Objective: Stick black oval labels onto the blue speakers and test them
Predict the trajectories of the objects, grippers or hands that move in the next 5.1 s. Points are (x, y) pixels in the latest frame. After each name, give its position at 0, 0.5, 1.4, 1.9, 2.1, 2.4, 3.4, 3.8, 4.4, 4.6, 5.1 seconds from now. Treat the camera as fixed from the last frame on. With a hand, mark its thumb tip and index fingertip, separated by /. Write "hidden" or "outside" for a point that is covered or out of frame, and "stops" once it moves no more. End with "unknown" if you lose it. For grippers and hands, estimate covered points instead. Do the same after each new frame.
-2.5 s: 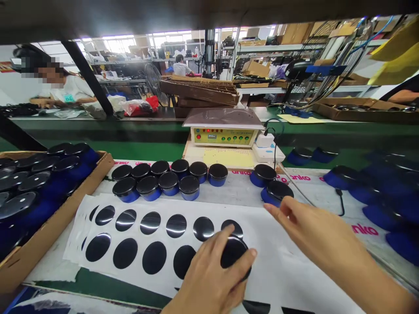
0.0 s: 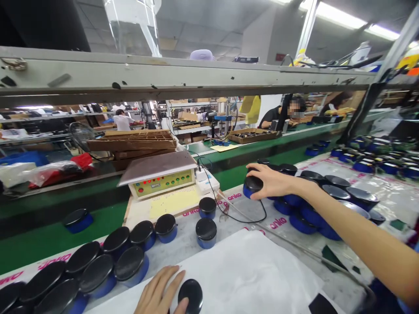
blue speaker with black top: (206, 233) (206, 233) (206, 233) (206, 233) (206, 233) (202, 233) (206, 213) stops
blue speaker with black top: (208, 208) (208, 208) (204, 207) (160, 302) (157, 298) (154, 292) (151, 280) (174, 306) stops
blue speaker with black top: (253, 187) (314, 165) hidden hidden hidden hidden hidden hidden hidden hidden hidden
black oval label: (191, 297) (191, 297) (191, 297) (191, 297) (191, 297) (191, 297) (192, 308) (197, 300) (182, 302) stops
right hand: (252, 197)/(246, 180) (301, 169)/(315, 159) (197, 209)/(197, 202) (159, 301)/(134, 310) (153, 294)/(136, 278) (199, 239)/(188, 227) (196, 308)/(181, 312) (201, 269)/(213, 289) (186, 273)/(196, 293) stops

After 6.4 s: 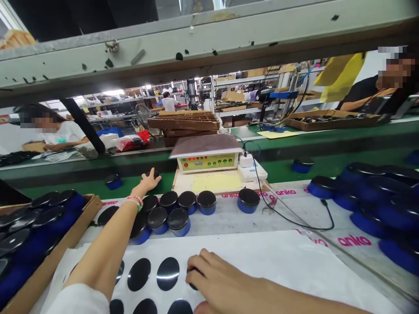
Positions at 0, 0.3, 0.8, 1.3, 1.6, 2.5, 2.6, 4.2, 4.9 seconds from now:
blue speaker with black top: (154, 178) (137, 187) stops
blue speaker with black top: (207, 202) (208, 203) (148, 263) (220, 303) (220, 297) (215, 297) (215, 296) (156, 182) (125, 191)
blue speaker with black top: (187, 201) (187, 201) (187, 201) (187, 201) (187, 201) (187, 201) (187, 201) (187, 201) (171, 261)
black oval label: (194, 281) (192, 276) (194, 283) (223, 286) (210, 299) (207, 297) (208, 295) hidden hidden
black oval label: (180, 308) (180, 308) (180, 308) (180, 308) (180, 308) (180, 308) (180, 308) (180, 308) outside
left hand: (169, 171)/(167, 165) (211, 207)/(210, 188) (144, 265)/(134, 255) outside/(208, 262) outside/(201, 254) outside/(204, 259) (224, 313)/(205, 261) (169, 177)/(166, 171) (167, 266)/(156, 247)
right hand: outside/(192, 288) (193, 302)/(186, 283) (200, 297)/(196, 286) (241, 266)/(251, 283) (232, 269)/(239, 292) (227, 275)/(229, 291) (227, 273)/(230, 275) unknown

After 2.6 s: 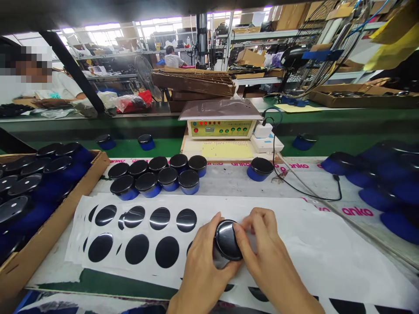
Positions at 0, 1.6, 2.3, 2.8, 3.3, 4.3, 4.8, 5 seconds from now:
blue speaker with black top: (228, 241) (164, 144) (137, 142) stops
blue speaker with black top: (197, 165) (197, 165) (185, 212) (223, 247) (222, 244) (221, 244) (172, 147) (164, 141)
black oval label: (190, 250) (190, 250) (208, 262) (260, 279) (217, 247) (218, 243) hidden hidden
left hand: (231, 253)/(218, 214) (178, 140)/(174, 134) (184, 215)/(169, 200) (230, 263)/(213, 216) (233, 265)/(217, 220) (228, 259)/(214, 212) (185, 154)/(182, 139) (178, 133)/(174, 127)

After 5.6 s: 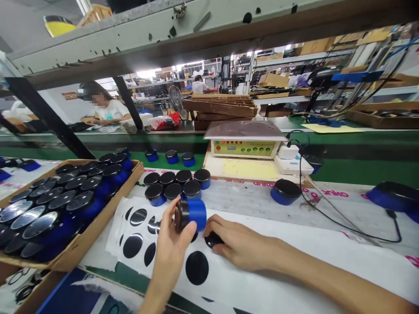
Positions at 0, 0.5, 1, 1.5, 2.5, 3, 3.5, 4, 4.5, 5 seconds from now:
blue speaker with black top: (191, 215) (182, 225) (240, 260) (239, 260) (239, 257) (203, 163) (185, 157) stops
blue speaker with black top: (202, 179) (202, 179) (202, 179) (202, 179) (202, 179) (202, 179) (204, 177) (178, 213) (236, 264) (245, 266)
black oval label: (214, 240) (217, 244) (247, 259) (240, 256) (241, 256) hidden hidden hidden hidden hidden
black oval label: (197, 268) (197, 268) (197, 268) (197, 268) (197, 268) (197, 268) (197, 268) (192, 275) (253, 266) (248, 264)
left hand: (193, 214)/(180, 195) (189, 230)/(170, 213) (245, 281)/(234, 237) (244, 282)/(234, 237) (244, 274)/(232, 234) (210, 173)/(208, 155) (208, 167)/(204, 163) (175, 213)/(168, 202) (240, 282)/(225, 224) (248, 288)/(232, 229)
right hand: (216, 247)/(207, 239) (224, 240)/(221, 247) (259, 249)/(267, 269) (253, 247)/(260, 267) (248, 248)/(270, 273) (280, 248)/(309, 275) (223, 295)/(217, 280) (194, 287)/(190, 270) (267, 248)/(278, 273) (258, 246)/(268, 266)

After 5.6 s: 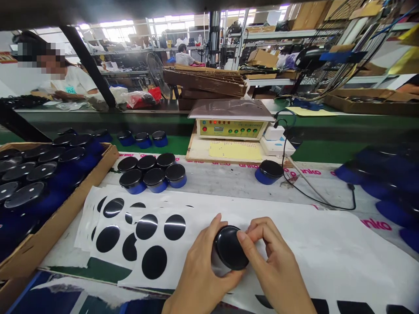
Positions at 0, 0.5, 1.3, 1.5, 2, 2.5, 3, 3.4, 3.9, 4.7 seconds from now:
blue speaker with black top: (230, 249) (232, 248) (185, 156) (173, 137) (159, 137) stops
blue speaker with black top: (175, 175) (175, 175) (175, 175) (175, 175) (175, 174) (140, 218) (143, 217) (178, 238) (221, 247) (220, 247)
black oval label: (174, 227) (174, 227) (174, 227) (174, 227) (174, 227) (171, 239) (178, 244) (238, 237) (221, 246) (221, 246)
left hand: (234, 264)/(220, 215) (232, 263)/(219, 213) (193, 167)/(189, 140) (186, 132)/(183, 124) (180, 189)/(182, 166) (130, 220)/(143, 206) (133, 217)/(146, 204) (191, 239)/(172, 210) (229, 264)/(210, 218) (230, 260)/(213, 220)
right hand: (243, 230)/(251, 249) (245, 235)/(248, 249) (267, 232)/(268, 234) unknown

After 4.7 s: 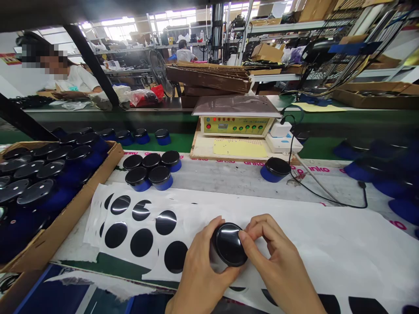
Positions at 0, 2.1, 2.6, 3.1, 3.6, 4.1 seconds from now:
blue speaker with black top: (228, 245) (167, 135) stops
blue speaker with black top: (171, 160) (184, 206) (173, 205) (217, 237) (237, 247) (237, 247)
black oval label: (175, 256) (175, 256) (181, 265) (211, 256) (244, 247) (244, 245)
left hand: (237, 257)/(220, 218) (180, 203)/(174, 185) (157, 202)/(160, 190) (220, 244)/(206, 202) (245, 268)/(226, 210) (245, 267)/(228, 211)

